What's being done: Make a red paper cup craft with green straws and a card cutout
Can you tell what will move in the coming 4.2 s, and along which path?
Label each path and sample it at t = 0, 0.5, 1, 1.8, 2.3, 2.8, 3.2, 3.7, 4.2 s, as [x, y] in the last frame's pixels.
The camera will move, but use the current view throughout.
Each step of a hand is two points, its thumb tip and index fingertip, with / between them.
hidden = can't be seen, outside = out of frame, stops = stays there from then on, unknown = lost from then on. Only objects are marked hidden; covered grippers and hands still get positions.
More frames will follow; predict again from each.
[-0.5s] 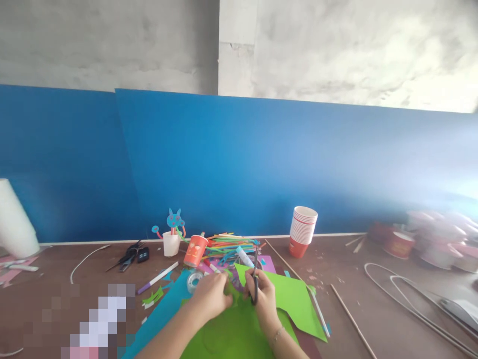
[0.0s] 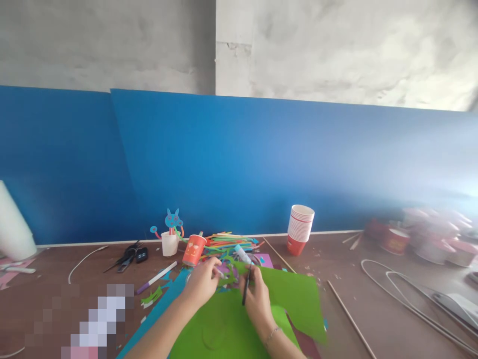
black-handled scissors: [246, 280] [238, 289] [230, 298] [240, 287] [240, 286] [236, 287] [233, 294] [234, 297] [231, 299]
red paper cup with green straws: [194, 249] [194, 249] [194, 249] [194, 249] [194, 249] [194, 249] [194, 249] [195, 248] [208, 259]
left hand: [216, 276]/[221, 267] [210, 338]/[216, 321] [194, 316]/[200, 306] [219, 340]/[216, 320] [213, 317]/[216, 313] [229, 330]/[225, 336] [209, 303]/[213, 304] [198, 254]/[189, 247] [213, 263]/[193, 249]

